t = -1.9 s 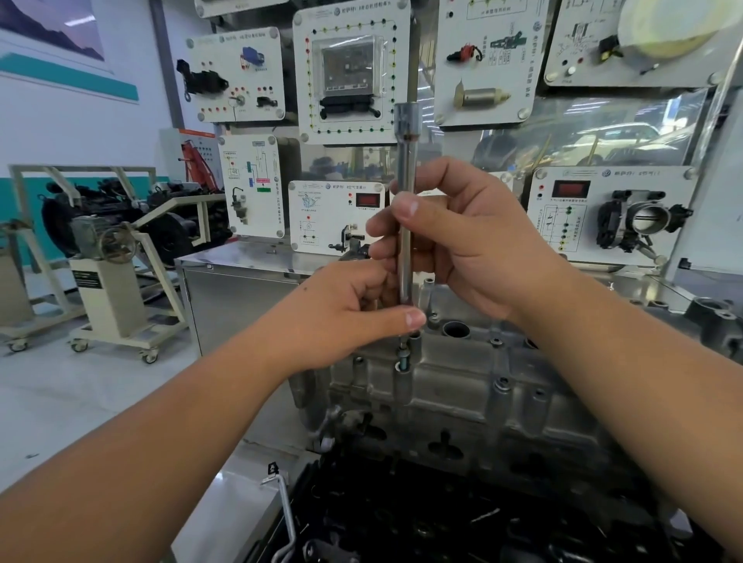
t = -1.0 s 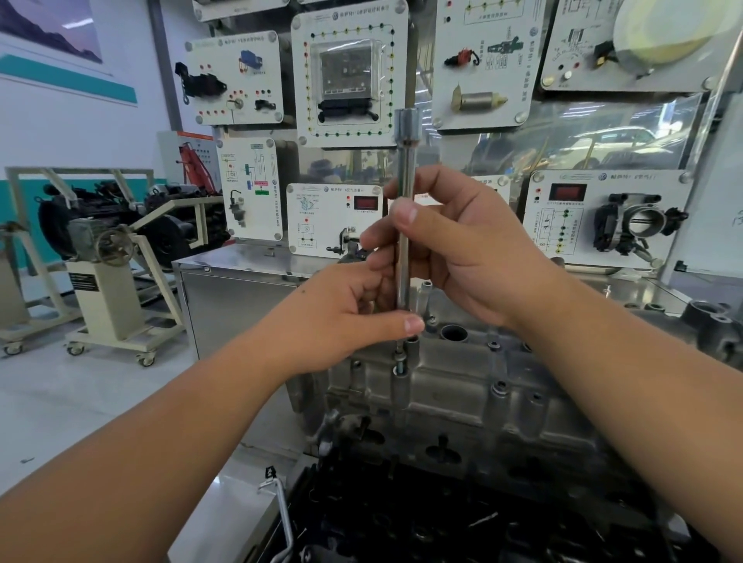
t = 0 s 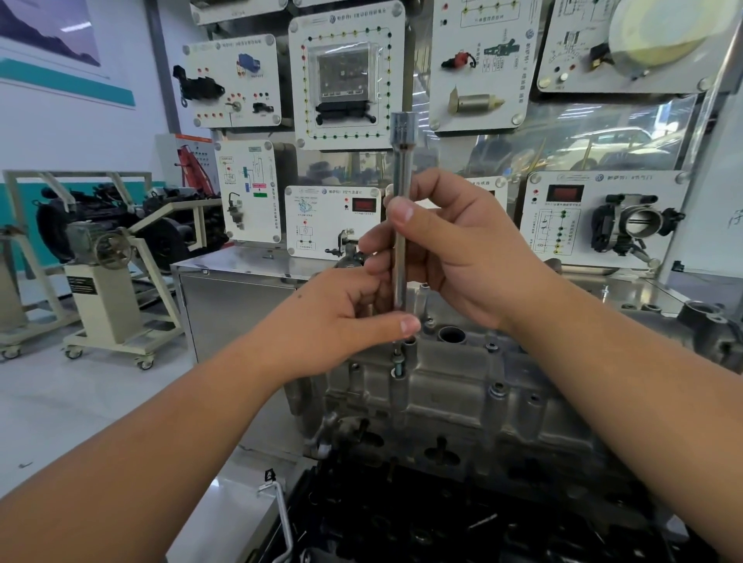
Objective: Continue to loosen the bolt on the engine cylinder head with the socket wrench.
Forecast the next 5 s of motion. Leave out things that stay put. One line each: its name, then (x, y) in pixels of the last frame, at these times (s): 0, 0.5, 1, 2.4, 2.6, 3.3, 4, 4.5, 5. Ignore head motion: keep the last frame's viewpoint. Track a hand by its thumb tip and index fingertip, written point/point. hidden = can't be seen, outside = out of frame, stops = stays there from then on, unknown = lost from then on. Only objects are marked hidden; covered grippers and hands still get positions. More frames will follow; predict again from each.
left hand: (409, 323)/(400, 327) (414, 327)/(410, 320) (414, 322)/(416, 311) (411, 320)/(418, 318) (417, 328)/(427, 312) (411, 322)/(417, 312) (413, 320)/(408, 321) (413, 320)/(417, 318) (415, 319)/(411, 324)
right hand: (389, 209)/(394, 211) (390, 206)/(390, 211) (391, 202)/(381, 212) (391, 211)/(371, 216) (388, 213)/(386, 211) (392, 208)/(370, 210) (396, 197)/(369, 210) (397, 195)/(368, 213) (397, 197)/(367, 205)

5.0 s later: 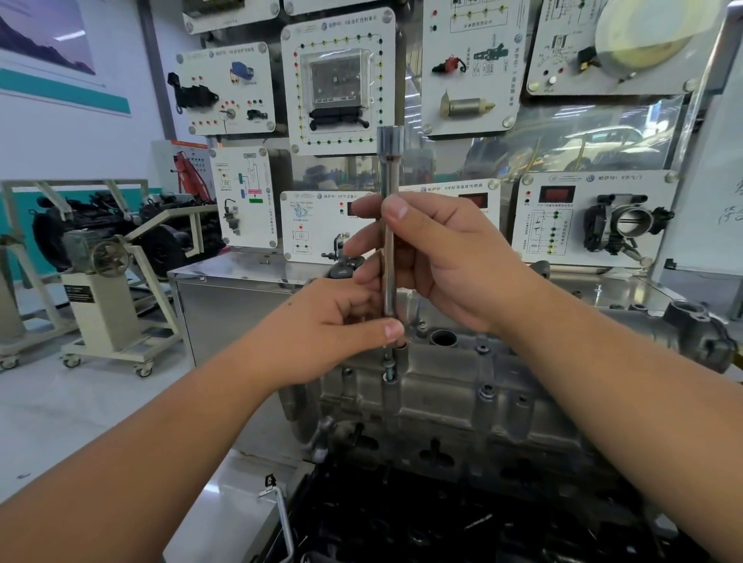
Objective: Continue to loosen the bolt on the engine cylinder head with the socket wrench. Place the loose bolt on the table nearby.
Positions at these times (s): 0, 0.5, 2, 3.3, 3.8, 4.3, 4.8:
chrome socket wrench extension bar: (389, 241) (387, 243) (321, 225) hidden hidden hidden (341, 215)
left hand: (404, 325)/(402, 329) (401, 329)/(402, 326) (367, 267)/(351, 297) unknown
right hand: (383, 207)/(354, 215) (380, 209)/(357, 214) (389, 391)/(371, 361) unknown

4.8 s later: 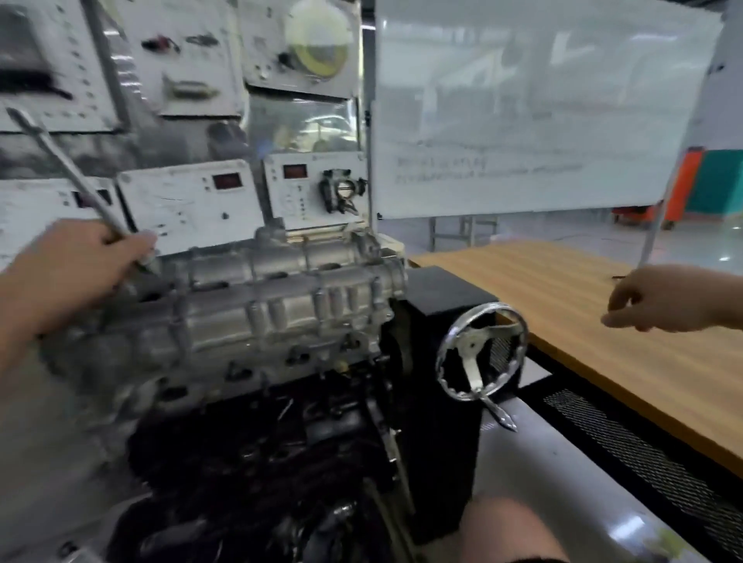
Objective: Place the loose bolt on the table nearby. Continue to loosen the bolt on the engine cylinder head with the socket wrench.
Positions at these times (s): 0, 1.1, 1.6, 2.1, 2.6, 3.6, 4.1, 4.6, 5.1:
chrome socket wrench extension bar: (88, 194) (238, 216) (239, 218) (246, 221) (241, 217) (247, 226) (235, 220) stops
left hand: (167, 219)/(148, 263) (272, 257)/(243, 279) (267, 268)/(241, 285) (261, 273)/(265, 281) (260, 276)/(271, 273) (271, 271)/(261, 279) (263, 263)/(238, 292) (270, 261)/(265, 281) (273, 267)/(270, 269)
right hand: (597, 318)/(614, 320) (217, 175)/(210, 182) (224, 184)/(212, 189) (231, 211)/(234, 221) (235, 235)/(235, 221) (230, 127)/(242, 175) (207, 120)/(214, 182) (223, 197)/(213, 183) (221, 208)/(215, 196)

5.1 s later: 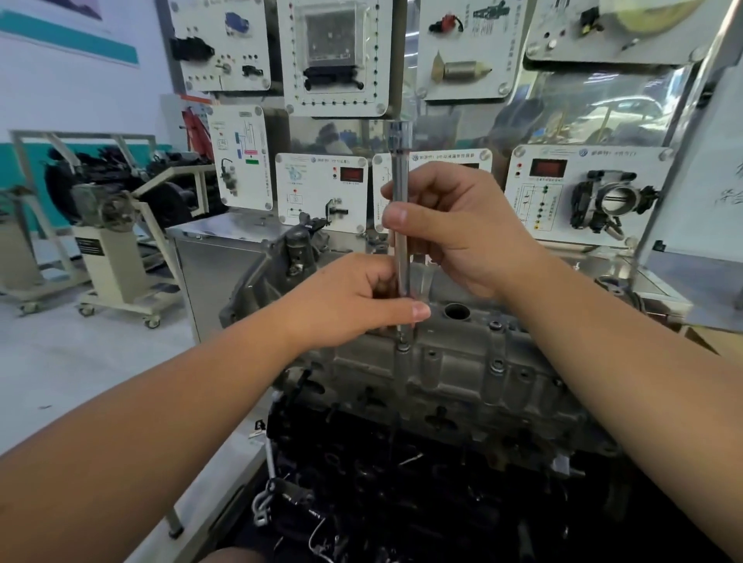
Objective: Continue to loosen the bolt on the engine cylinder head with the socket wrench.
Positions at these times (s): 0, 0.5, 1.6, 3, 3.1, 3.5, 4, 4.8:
left hand: (432, 307)/(428, 307) (428, 294)/(430, 298) (428, 296)/(412, 303) (423, 298)/(419, 304) (425, 298)/(426, 296) (418, 296)/(421, 304) (412, 297)/(423, 299) (426, 308)/(431, 299)
right hand: (386, 216)/(389, 198) (391, 216)/(403, 199) (398, 217)/(411, 204) (397, 209)/(379, 203) (394, 216)/(381, 203) (387, 224)/(376, 223) (396, 222)/(378, 213) (390, 224)/(398, 208)

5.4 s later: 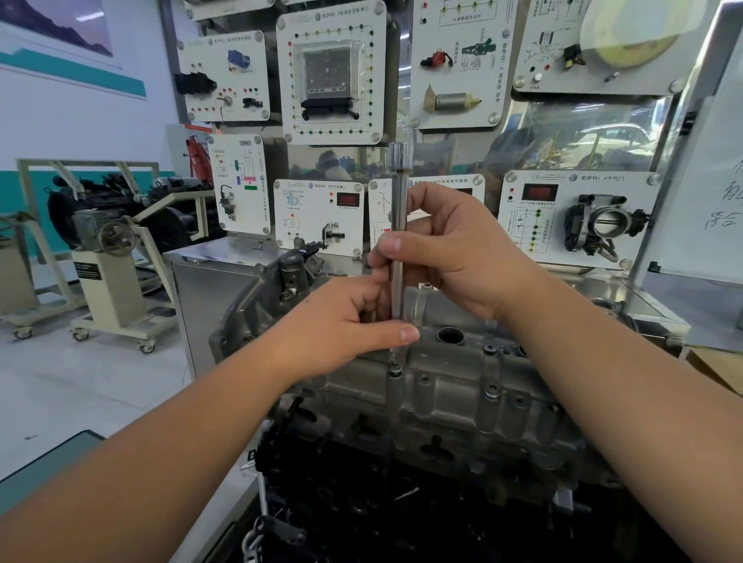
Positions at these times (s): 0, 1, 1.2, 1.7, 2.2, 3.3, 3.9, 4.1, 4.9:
left hand: (416, 329)/(413, 318) (415, 329)/(425, 311) (408, 331)/(419, 317) (414, 329)/(423, 305) (416, 333)/(424, 308) (412, 328)/(421, 315) (416, 331)/(424, 324) (417, 335)/(419, 322) (413, 332)/(418, 327)
right hand: (379, 245)/(389, 224) (383, 244)/(370, 234) (381, 246)/(385, 238) (380, 243)/(389, 231) (385, 240)/(377, 226) (387, 237)/(377, 234) (385, 237)/(372, 227) (386, 239)/(389, 231) (389, 231)/(370, 224)

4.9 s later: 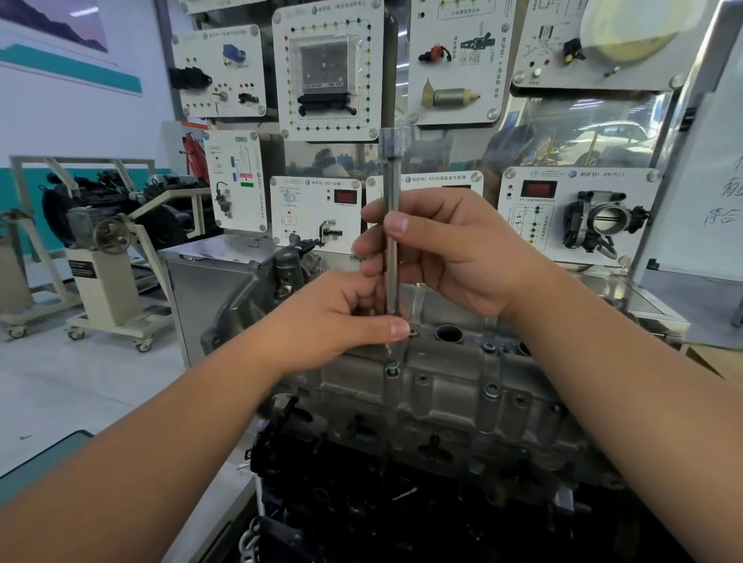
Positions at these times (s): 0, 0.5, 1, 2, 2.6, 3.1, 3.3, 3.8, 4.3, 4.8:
chrome socket wrench extension bar: (392, 245) (390, 243) (394, 243) (393, 244) (394, 242) (400, 242) (396, 241) (391, 246) (429, 237) (414, 242)
left hand: (410, 330)/(416, 325) (404, 327)/(417, 318) (394, 327)/(410, 313) (413, 334)/(425, 318) (411, 332)/(414, 322) (417, 332)/(415, 321) (403, 327)/(412, 321) (418, 328)/(432, 307) (420, 334)/(420, 333) (415, 328)/(430, 327)
right hand: (385, 225)/(366, 218) (385, 226)/(374, 226) (386, 225)/(371, 226) (379, 230)/(396, 225) (378, 230)/(394, 226) (383, 227)/(387, 221) (385, 221)/(371, 221) (375, 230)/(365, 243) (400, 285)/(384, 279) (393, 279)/(394, 241)

